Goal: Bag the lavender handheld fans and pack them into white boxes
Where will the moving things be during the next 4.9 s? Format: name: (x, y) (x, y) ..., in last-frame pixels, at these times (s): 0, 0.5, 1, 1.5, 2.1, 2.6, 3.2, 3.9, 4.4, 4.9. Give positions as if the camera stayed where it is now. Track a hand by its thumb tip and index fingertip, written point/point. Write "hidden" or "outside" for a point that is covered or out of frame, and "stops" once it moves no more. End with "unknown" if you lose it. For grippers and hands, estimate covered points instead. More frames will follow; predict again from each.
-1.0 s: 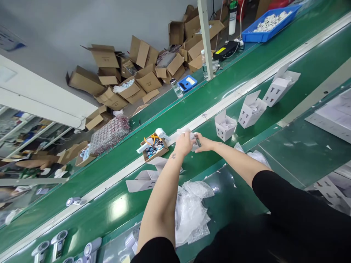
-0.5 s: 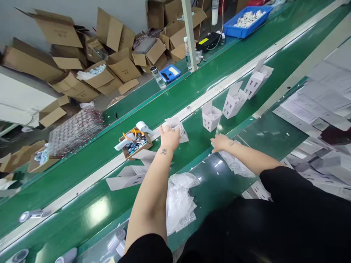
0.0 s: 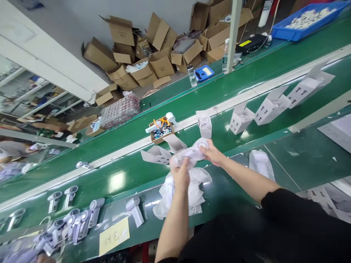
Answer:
bagged lavender fan: (189, 154) (165, 142) (178, 145) (204, 133) stops
bagged lavender fan: (261, 164) (261, 164) (261, 164) (261, 171) (137, 190) (127, 168) (152, 149) (165, 147) stops
open white box: (177, 144) (179, 150) (183, 146) (203, 133) stops
open white box: (156, 156) (156, 156) (156, 156) (156, 156) (156, 156) (159, 154) (161, 153) (166, 145) stops
lavender handheld fan: (134, 210) (134, 210) (134, 210) (134, 210) (134, 210) (134, 210) (134, 210) (140, 205) (225, 178) (230, 189)
left hand: (187, 159)/(181, 155) (165, 143)/(162, 146) (182, 144)/(175, 141) (202, 171)/(203, 171) (134, 191)/(135, 189) (124, 173)/(124, 169) (155, 152)/(151, 151) (147, 211)/(145, 214) (186, 179)/(188, 173) (209, 180)/(207, 181)
right hand: (202, 144)/(201, 141) (183, 149)/(178, 139) (186, 149)/(179, 139) (250, 158)/(255, 149) (167, 155)/(163, 149) (154, 147)/(155, 147) (159, 146)/(159, 147) (172, 203)/(180, 202) (217, 184)/(222, 175) (231, 193)/(227, 186)

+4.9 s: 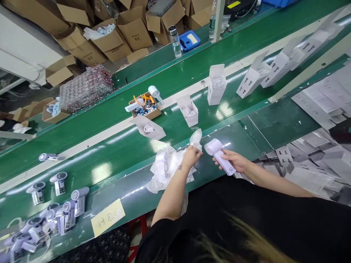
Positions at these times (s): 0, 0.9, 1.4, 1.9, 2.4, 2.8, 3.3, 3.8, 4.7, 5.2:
lavender handheld fan: (219, 156) (221, 178) (226, 200) (241, 202) (256, 210) (281, 194) (267, 189) (255, 185) (248, 185) (182, 202)
clear bubble bag: (196, 139) (207, 157) (227, 166) (239, 172) (246, 190) (283, 193) (269, 188) (257, 184) (252, 183) (184, 203)
open white box: hidden hidden hidden hidden hidden hidden (303, 176) (296, 177) (305, 185) (226, 132)
open white box: hidden hidden hidden hidden hidden hidden (305, 168) (297, 168) (312, 173) (210, 135)
left hand: (199, 152)/(198, 153) (201, 163)/(200, 158) (214, 173)/(214, 171) (224, 184)/(226, 184) (256, 205)/(255, 207) (278, 190)/(270, 191) unknown
right hand: (221, 157)/(216, 153) (222, 179)/(218, 172) (227, 205)/(225, 191) (241, 202)/(241, 194) (256, 206)/(258, 208) (290, 200)/(286, 201) (314, 180)/(324, 178) (307, 177)/(309, 177) (322, 189)/(320, 188) (228, 142)/(225, 143)

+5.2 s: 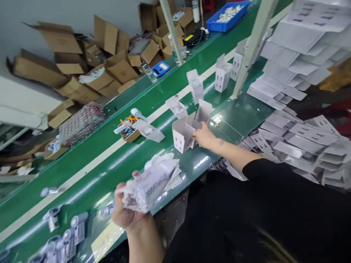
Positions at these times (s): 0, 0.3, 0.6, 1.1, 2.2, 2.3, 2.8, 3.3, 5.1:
lavender handheld fan: (148, 186) (159, 153) (168, 149) (161, 156) (175, 157) (176, 158) (137, 143) stops
clear bubble bag: (148, 186) (159, 153) (168, 149) (161, 156) (175, 157) (176, 158) (137, 143) stops
open white box: (190, 130) (184, 134) (184, 136) (180, 151) (176, 153) (176, 154) (137, 142) (140, 141) (140, 141)
open white box: (203, 114) (201, 121) (212, 115) stops
lavender handheld fan: hidden (125, 203) (125, 203) (125, 203) (125, 203) (125, 203) (121, 205) (122, 193) hidden
left hand: (121, 190)/(128, 188) (128, 151)/(133, 153) (147, 146)/(146, 150) (146, 157)/(144, 161) (182, 163)/(176, 159) (183, 170)/(178, 163) (132, 200)/(129, 207) (124, 199)/(127, 197) (176, 181)/(177, 182)
right hand: (193, 138)/(193, 140) (185, 149)/(184, 146) (179, 160)/(170, 142) (174, 152)/(167, 148) (179, 166)/(175, 152) (179, 168)/(176, 153) (132, 154)/(128, 139) (134, 157)/(137, 153) unknown

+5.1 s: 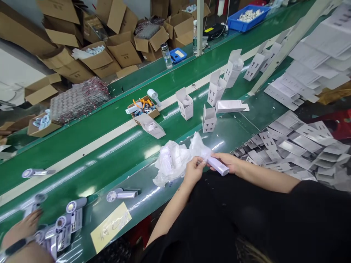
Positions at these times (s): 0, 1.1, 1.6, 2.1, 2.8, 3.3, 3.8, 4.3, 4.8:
open white box: (231, 107) (229, 106) (230, 105) (237, 99) (235, 135) (225, 134) (220, 136) (190, 143) (140, 134)
lavender handheld fan: hidden (213, 142) (208, 149) (206, 148) (214, 129) (213, 133) (223, 138) (192, 145) (141, 133)
clear bubble bag: (199, 147) (211, 145) (206, 152) (204, 150) (212, 129) (211, 134) (221, 138) (192, 145) (141, 133)
lavender handheld fan: (121, 194) (121, 194) (121, 194) (121, 194) (121, 194) (121, 194) (121, 194) (121, 194) (154, 175)
left hand: (206, 162)/(206, 164) (210, 133)/(207, 133) (201, 135)/(199, 136) (197, 135)/(195, 136) (212, 121)/(207, 122) (210, 126)/(206, 127) (229, 140)/(224, 133) (141, 171)/(137, 173) unknown

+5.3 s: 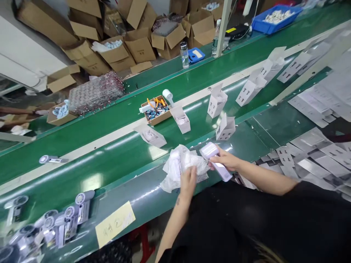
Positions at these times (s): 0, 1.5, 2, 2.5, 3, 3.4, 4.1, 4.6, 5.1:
open white box: (225, 127) (225, 127) (225, 127) (225, 127) (225, 127) (225, 127) (225, 127) (223, 138) (221, 137)
lavender handheld fan: (216, 161) (222, 162) (241, 185) (253, 185) (252, 179) (252, 183) (235, 155) (219, 127) (209, 129)
clear bubble bag: (193, 164) (208, 166) (228, 164) (247, 155) (245, 154) (240, 163) (237, 155) (222, 126) (211, 129)
left hand: (195, 169)/(197, 170) (206, 183)/(210, 178) (232, 177)/(226, 176) (242, 170)/(242, 173) (253, 170)/(252, 172) (262, 169)/(256, 170) (226, 152)/(225, 153) (208, 123)/(206, 127) (199, 130)/(198, 132)
right hand: (210, 159)/(208, 151) (219, 156)/(215, 159) (246, 188)/(234, 175) (248, 183)/(244, 174) (251, 168)/(254, 170) (249, 174)/(250, 173) (245, 126)/(235, 120) (229, 138)/(225, 133) (229, 141)/(221, 134)

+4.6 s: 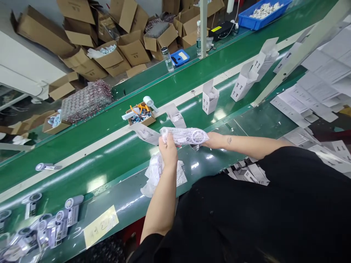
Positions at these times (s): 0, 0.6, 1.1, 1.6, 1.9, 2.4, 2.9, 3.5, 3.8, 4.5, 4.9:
open white box: (196, 145) (195, 144) (196, 136) (190, 145) (145, 148) (132, 146) hidden hidden hidden hidden hidden
lavender handheld fan: (185, 136) (178, 139) (197, 139) (192, 146) (143, 153) hidden hidden hidden hidden hidden hidden
clear bubble bag: (185, 136) (178, 139) (197, 139) (192, 146) (143, 153) hidden hidden hidden hidden hidden hidden
bunch of empty white boxes: hidden hidden hidden hidden hidden (289, 211) (289, 211) (303, 210) (298, 208) stops
left hand: (170, 135)/(170, 138) (164, 140)/(165, 142) (194, 141)/(192, 140) (193, 157)/(194, 154) (148, 160)/(150, 157) unknown
right hand: (201, 145)/(197, 140) (200, 148)/(194, 141) (198, 150)/(197, 142) (197, 156)/(195, 148) (197, 158)/(197, 149) (229, 219)/(228, 216) (273, 225)/(270, 224) (296, 222)/(295, 226) (295, 218)/(291, 218) (287, 214)/(294, 220) (288, 213)/(292, 217)

